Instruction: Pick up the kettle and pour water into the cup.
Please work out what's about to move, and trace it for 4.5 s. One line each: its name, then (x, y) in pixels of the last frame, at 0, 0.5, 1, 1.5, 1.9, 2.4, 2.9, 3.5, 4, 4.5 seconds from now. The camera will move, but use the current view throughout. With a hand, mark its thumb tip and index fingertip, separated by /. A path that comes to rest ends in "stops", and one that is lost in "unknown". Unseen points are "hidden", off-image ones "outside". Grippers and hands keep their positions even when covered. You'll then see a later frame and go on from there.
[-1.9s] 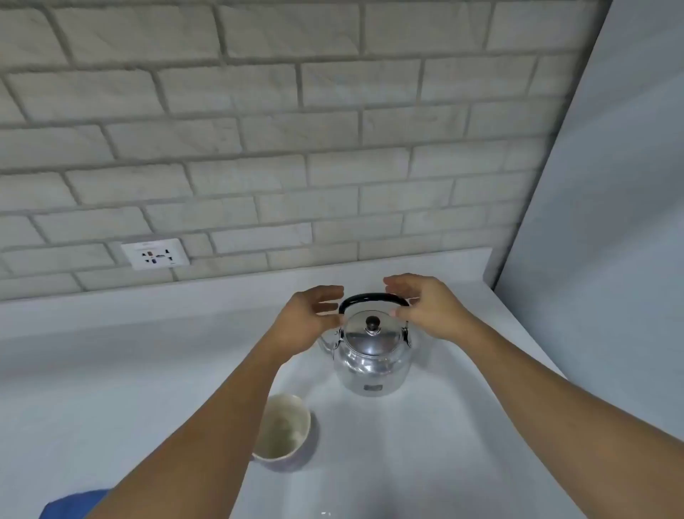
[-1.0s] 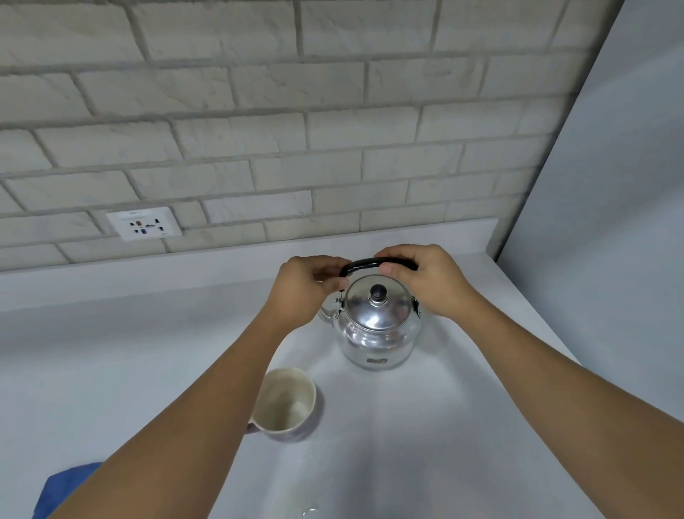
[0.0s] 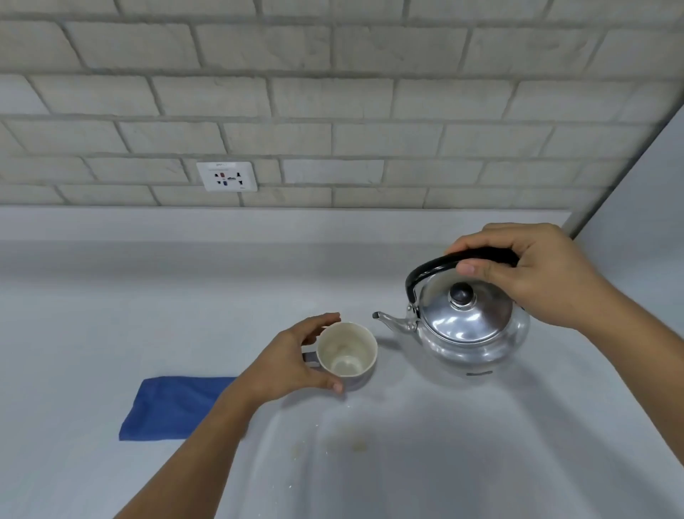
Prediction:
silver kettle with black handle: (468, 319) (454, 337) (454, 334) (456, 331) (457, 328) (458, 322) (464, 322) (461, 327) (466, 341) (470, 334)
left hand: (343, 392)/(339, 318) (347, 386)/(341, 321) (347, 386)/(341, 320) (346, 387)/(342, 321) (346, 387)/(342, 321) (345, 386)/(340, 322) (346, 386)/(342, 320) (347, 386)/(342, 320) (346, 386)/(341, 320) (375, 349)/(366, 290)
right hand: (461, 267)/(451, 256) (428, 297)/(416, 286) (412, 294)/(401, 293) (410, 290)/(398, 286) (405, 287)/(394, 284) (401, 283)/(392, 283) (398, 281)/(390, 284) (399, 288)/(393, 291) (441, 290)/(433, 279) (471, 285)/(468, 273)

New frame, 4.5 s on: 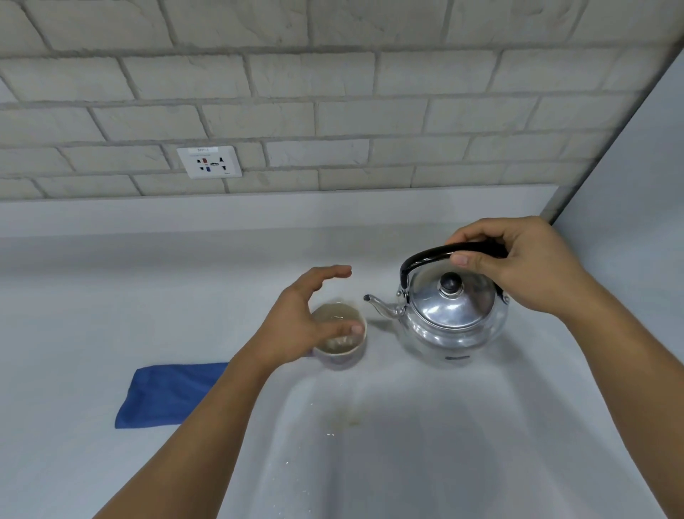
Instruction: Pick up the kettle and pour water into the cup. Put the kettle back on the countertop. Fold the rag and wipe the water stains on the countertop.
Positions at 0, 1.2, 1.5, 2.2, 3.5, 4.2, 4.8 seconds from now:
silver kettle with black handle: (453, 307) (421, 279) stops
blue rag: (173, 394) (173, 394) (173, 394) (173, 394) (166, 406) (186, 458) (359, 509)
left hand: (361, 327)/(351, 270) (398, 242)/(403, 232) (396, 242)/(400, 232) (374, 265)/(374, 241) (148, 384)/(165, 365) (186, 427)/(195, 420) (304, 476)/(307, 466)
right hand: (453, 259)/(449, 247) (441, 231)/(436, 223) (439, 230)/(433, 222) (416, 242)/(408, 224) (226, 381)/(237, 368) (268, 412)/(266, 400) (421, 460)/(409, 429)

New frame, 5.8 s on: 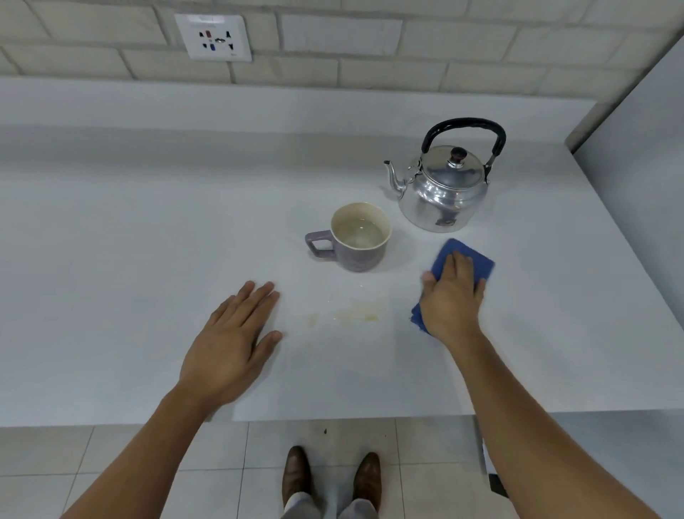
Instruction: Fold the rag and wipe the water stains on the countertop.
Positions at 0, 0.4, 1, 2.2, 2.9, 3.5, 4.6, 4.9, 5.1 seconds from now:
blue rag: (457, 268) (409, 330) (342, 338) (284, 314) (291, 314) (421, 275) (420, 344) (420, 348) (406, 344)
left hand: (274, 328)/(272, 291) (280, 350)/(270, 291) (281, 359)/(265, 289) (282, 364)/(261, 287) (282, 363)/(262, 289) (282, 362)/(262, 290) (378, 297)/(371, 289) (377, 306)/(373, 304) (362, 315)/(364, 311)
right hand: (432, 276)/(455, 259) (421, 347)/(410, 314) (345, 371)/(340, 333) (294, 344)/(284, 309) (300, 353)/(291, 316) (423, 285)/(424, 259) (447, 357)/(456, 341) (450, 356)/(453, 358) (440, 344)/(443, 348)

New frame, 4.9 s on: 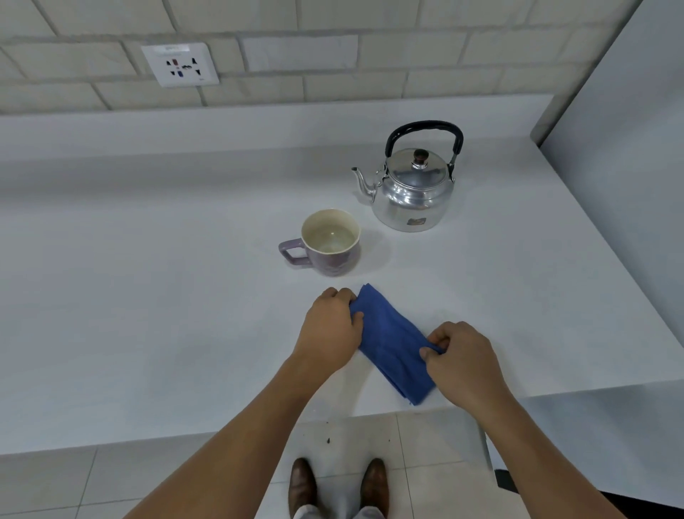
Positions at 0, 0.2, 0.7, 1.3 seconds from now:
blue rag: (393, 344) (379, 340) (246, 310) (183, 305)
left hand: (353, 307)/(351, 307) (338, 317)/(341, 314) (195, 304)/(195, 300) (126, 307)/(126, 310)
right hand: (427, 351)/(430, 351) (416, 339)/(418, 343) (288, 302)/(282, 291) (229, 289)/(228, 279)

